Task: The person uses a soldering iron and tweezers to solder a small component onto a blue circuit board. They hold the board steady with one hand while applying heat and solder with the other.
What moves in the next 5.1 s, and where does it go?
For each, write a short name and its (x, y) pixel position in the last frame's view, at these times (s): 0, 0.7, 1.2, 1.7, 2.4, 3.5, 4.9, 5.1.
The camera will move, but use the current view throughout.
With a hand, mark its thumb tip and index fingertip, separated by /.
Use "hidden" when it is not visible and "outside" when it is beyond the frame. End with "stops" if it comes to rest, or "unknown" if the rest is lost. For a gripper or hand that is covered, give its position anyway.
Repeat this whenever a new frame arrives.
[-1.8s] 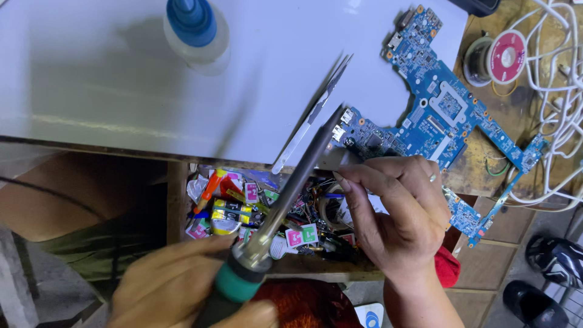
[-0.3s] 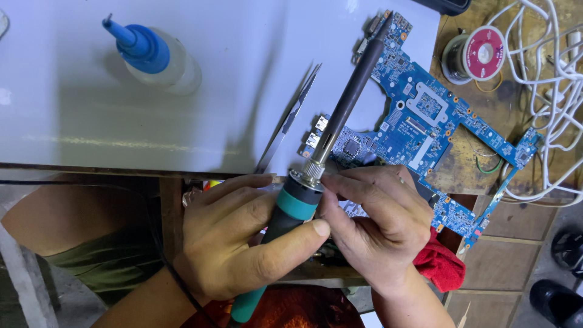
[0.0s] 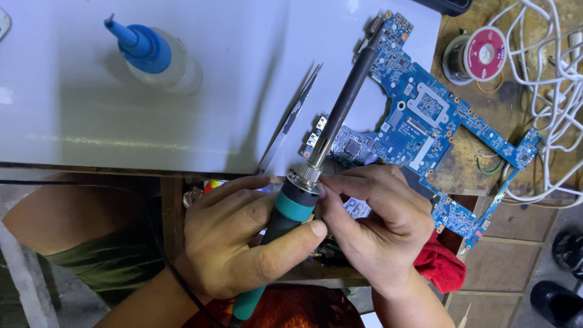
green and black soldering iron: (306, 178) (291, 176) (215, 258) (201, 264) (229, 271) (228, 275) (245, 269) (244, 267)
left hand: (310, 237)/(319, 225) (300, 244)/(300, 228) (166, 302)/(196, 293) (162, 302)/(186, 283) (214, 317)/(200, 292) (194, 313)/(201, 293) (222, 308)/(214, 295) (242, 318)/(215, 292)
right hand: (323, 188)/(331, 179) (320, 185)/(324, 174) (319, 176)/(325, 173) (316, 177)/(324, 175) (313, 184)/(323, 178) (321, 178)/(330, 177) (314, 185)/(327, 174) (315, 184)/(328, 174)

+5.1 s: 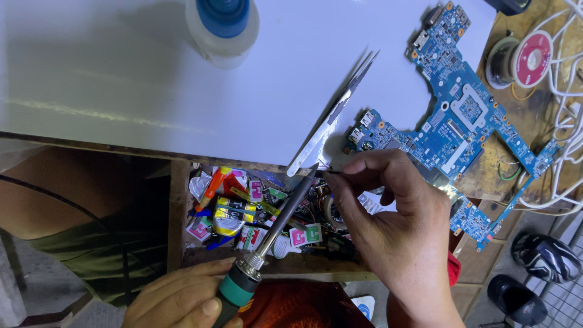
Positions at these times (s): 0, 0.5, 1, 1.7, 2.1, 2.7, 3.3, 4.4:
green and black soldering iron: (251, 263) (256, 258) (210, 288) hidden outside outside outside outside
left hand: (246, 316)/(222, 293) (249, 299)/(228, 293) (192, 309)/(175, 282) unknown
right hand: (335, 180)/(353, 170) (339, 184)/(361, 171) (371, 180)/(400, 173) (373, 177)/(397, 164) (371, 174)/(394, 157) (373, 170)/(398, 152) (371, 170)/(391, 148) (374, 167)/(389, 151)

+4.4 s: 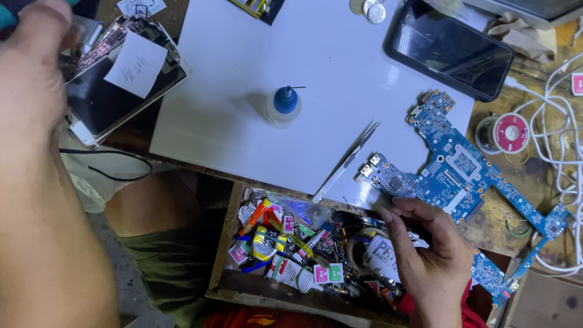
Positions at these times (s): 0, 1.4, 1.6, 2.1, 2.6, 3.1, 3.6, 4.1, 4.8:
green and black soldering iron: (9, 15) (225, 206) (258, 204) (389, 204) (301, 209) (256, 223) (261, 228) (276, 233) (286, 235)
small wired component: hidden (397, 210) (397, 210) (392, 216) (388, 212) (385, 210) (385, 213) (386, 214) (385, 219)
left hand: (35, 16)/(55, 21) (157, 199)/(180, 194) (186, 221)/(207, 207) (372, 270)/(383, 252) (253, 224)/(261, 211) (207, 198)/(207, 215) (202, 220)/(212, 217) (209, 240)/(229, 222) (221, 249)/(245, 224)
right hand: (391, 216)/(403, 204) (409, 220)/(415, 216) (409, 219)/(416, 215) (406, 226)/(412, 220) (403, 223)/(404, 211) (400, 226)/(402, 213) (399, 228)/(402, 214) (400, 225)/(402, 213) (401, 227)/(402, 218)

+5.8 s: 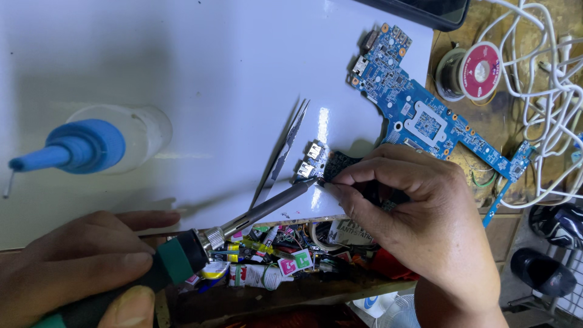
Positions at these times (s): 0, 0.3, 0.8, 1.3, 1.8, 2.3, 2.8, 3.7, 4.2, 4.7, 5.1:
green and black soldering iron: (211, 240) (211, 240) (209, 242) (211, 241) (211, 239) (213, 239) (212, 242) (213, 242) (212, 241) (205, 243) (167, 248)
left hand: (153, 281)/(141, 249) (155, 282)/(139, 250) (153, 288)/(141, 255) (157, 282)/(141, 253) (152, 284)/(145, 255) (160, 282)/(148, 253) (154, 286)/(146, 258) (167, 282)/(150, 262) (157, 286)/(144, 264) (139, 287)/(131, 259) (103, 277)/(103, 252)
right hand: (342, 190)/(343, 179) (340, 190)/(343, 179) (339, 190)/(343, 180) (340, 189)/(344, 178) (340, 188)/(343, 176) (342, 188)/(343, 176) (341, 188)/(344, 175) (343, 189)/(343, 177) (343, 187)/(342, 175) (342, 189)/(343, 175) (455, 189)/(466, 179)

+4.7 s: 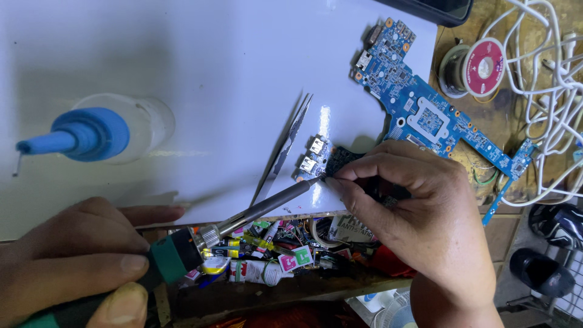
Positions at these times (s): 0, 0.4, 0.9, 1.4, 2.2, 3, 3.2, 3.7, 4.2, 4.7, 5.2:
green and black soldering iron: (207, 237) (169, 242) (82, 222) (92, 192) (99, 187) (96, 180) (103, 177) (120, 178) (133, 190) (152, 177) (208, 197)
small wired component: (325, 176) (338, 177) stops
short piece of solder wire: hidden hidden hidden hidden hidden hidden hidden (549, 121) (497, 160) (440, 202) (372, 251)
left hand: (141, 279)/(134, 251) (105, 269)/(105, 244) (85, 195)/(83, 177) (77, 184)/(76, 169) (74, 182)/(75, 172) (65, 184)/(70, 177) (65, 185)/(70, 179) (67, 187)/(74, 182) (45, 230)/(58, 211) (35, 230)/(43, 203) (146, 314)/(103, 264)
right hand: (345, 186)/(346, 172) (459, 187)/(470, 177) (482, 184)/(504, 172) (517, 164)/(537, 157) (507, 149)/(521, 138) (525, 141)/(530, 134) (494, 135)/(502, 136) (568, 111)/(564, 112) (572, 170)/(552, 175) (360, 244)/(382, 201) (380, 245)/(389, 234)

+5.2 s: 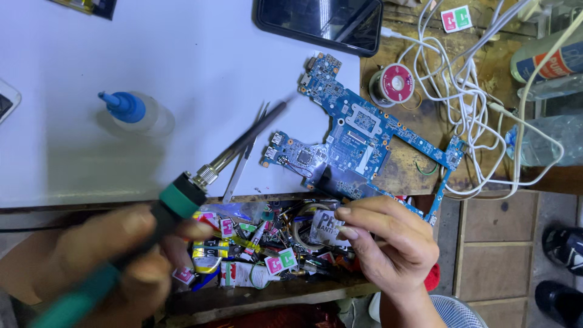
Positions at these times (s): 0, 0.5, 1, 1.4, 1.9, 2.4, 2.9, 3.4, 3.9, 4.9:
green and black soldering iron: (202, 178) (282, 187) (293, 181) (266, 205) (147, 216) (182, 254) (195, 234) (198, 233) (196, 231) (190, 237)
short piece of solder wire: (335, 225) (343, 237) (341, 232) (285, 259) (285, 197) (286, 195) (287, 195) (288, 195) (288, 195) (348, 201)
left hand: (161, 257)/(136, 215) (296, 261)/(294, 251) (302, 251)/(301, 251) (286, 274)/(269, 275) (144, 301)/(122, 275) (132, 260)/(144, 241) (158, 248)/(145, 237) (163, 246)/(149, 234) (160, 249)/(150, 232) (147, 252)/(137, 235)
right hand: (341, 220)/(345, 209) (356, 236)/(356, 222) (356, 231)/(362, 211) (297, 272)/(300, 250) (299, 210)/(303, 209) (299, 209)/(304, 209) (299, 210)/(302, 208) (298, 210)/(302, 207) (298, 210)/(303, 207) (363, 198)/(369, 194)

